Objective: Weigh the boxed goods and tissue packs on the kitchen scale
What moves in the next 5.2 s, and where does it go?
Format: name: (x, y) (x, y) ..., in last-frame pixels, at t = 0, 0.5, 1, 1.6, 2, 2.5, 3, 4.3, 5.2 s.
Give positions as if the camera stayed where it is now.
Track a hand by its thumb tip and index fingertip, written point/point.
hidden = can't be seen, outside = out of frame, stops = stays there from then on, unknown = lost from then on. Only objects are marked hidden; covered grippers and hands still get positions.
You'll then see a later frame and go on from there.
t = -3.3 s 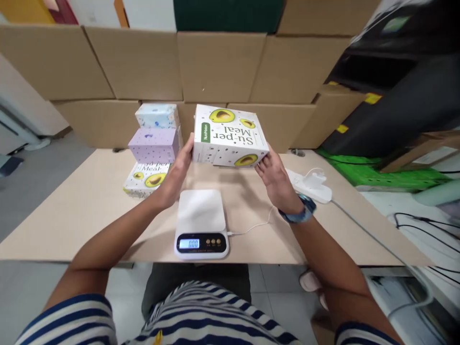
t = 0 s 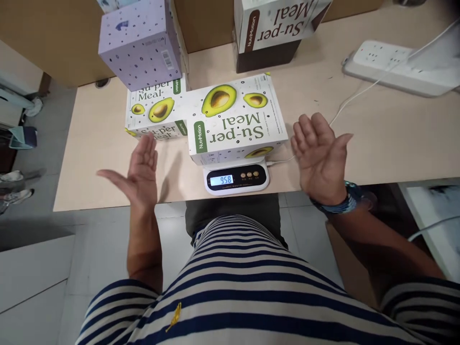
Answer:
white avocado Super Meal box: (236, 121) (236, 121) (236, 121) (236, 121) (230, 136) (128, 123) (130, 106) (135, 101) (135, 101)
white and brown Super Meal box: (279, 23) (279, 23) (279, 23) (279, 23) (279, 23) (279, 23) (279, 23) (279, 23) outside
left hand: (71, 169)/(143, 136) outside/(62, 144) (14, 196)/(91, 148) (132, 158)/(160, 133) (196, 167)/(184, 128) (126, 147)/(106, 122) (132, 132)/(116, 110) (108, 127)/(98, 124) unknown
right hand: (368, 131)/(320, 109) (435, 111)/(355, 87) outside/(383, 71) (337, 102)/(293, 97) (286, 130)/(274, 101) (159, 145)/(153, 79) (162, 128)/(157, 70) (220, 83)/(219, 71) outside

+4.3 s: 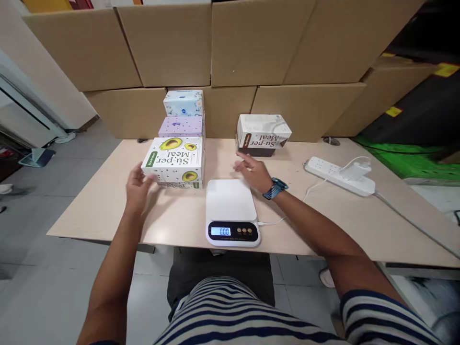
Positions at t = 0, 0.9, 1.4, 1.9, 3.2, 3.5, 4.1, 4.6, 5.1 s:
white and brown Super Meal box: (263, 132) (276, 132) (246, 193) (242, 190) (240, 190) (239, 192) (235, 195) (242, 198) (241, 194)
right hand: (233, 161)/(232, 153) (331, 126)/(291, 124) (296, 216)/(280, 199) (299, 211)/(280, 194) (284, 205)/(260, 193) (283, 206)/(261, 195) (280, 205)/(263, 195) (287, 208)/(274, 197) (275, 201)/(274, 192)

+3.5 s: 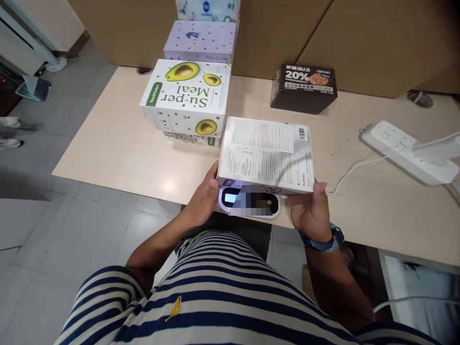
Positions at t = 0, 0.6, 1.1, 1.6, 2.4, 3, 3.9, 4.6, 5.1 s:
white and brown Super Meal box: (266, 156) (260, 159) (270, 164) (268, 159) (259, 159) (261, 153) (151, 201) (175, 170) (178, 165)
left hand: (214, 176)/(227, 158) (223, 182)/(224, 152) (244, 199)/(230, 165) (232, 189)/(228, 163) unknown
right hand: (320, 182)/(290, 163) (316, 180)/(293, 164) (324, 185)/(308, 169) (309, 174)/(308, 161) (302, 171)/(291, 155) (317, 173)/(294, 150) (205, 258)/(210, 216) (203, 199)/(195, 182) (205, 195)/(201, 174)

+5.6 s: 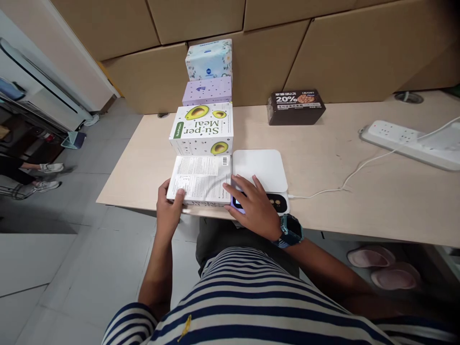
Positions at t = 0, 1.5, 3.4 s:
dark brown 20% oat crisp box: (295, 107) (295, 107) (348, 30)
left hand: (181, 188)/(171, 180) (189, 190)/(178, 172) (324, 29)/(313, 43)
right hand: (226, 203)/(221, 186) (229, 197)/(222, 181) (419, 55)/(388, 43)

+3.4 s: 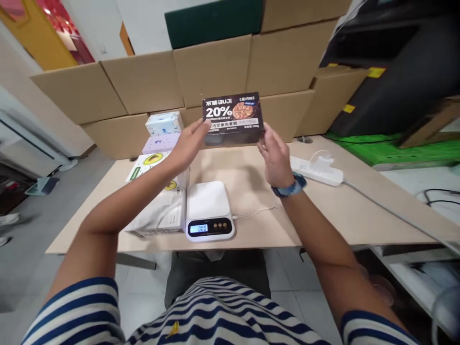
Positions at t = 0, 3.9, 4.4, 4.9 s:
dark brown 20% oat crisp box: (232, 120) (211, 191) stops
right hand: (261, 134)/(256, 125) (254, 172)/(242, 165) (263, 173)/(264, 171) (250, 183)/(251, 172)

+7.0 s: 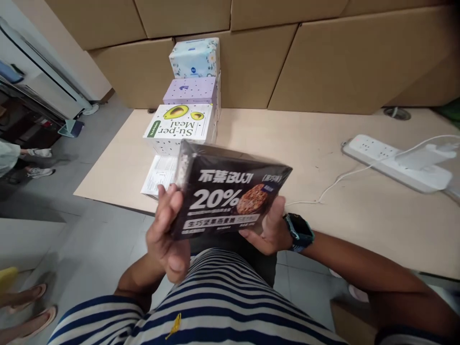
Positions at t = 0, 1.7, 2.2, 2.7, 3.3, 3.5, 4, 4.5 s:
dark brown 20% oat crisp box: (230, 192) (167, 171) (167, 171) (215, 172) (241, 170) (242, 169) (243, 169) (263, 167)
left hand: (172, 266)/(152, 217) (92, 184)/(128, 174) (48, 187)/(99, 162) (168, 243)/(171, 175) (241, 208)/(228, 161) (204, 215)/(206, 171) (133, 203)/(161, 185) (254, 221)/(239, 169)

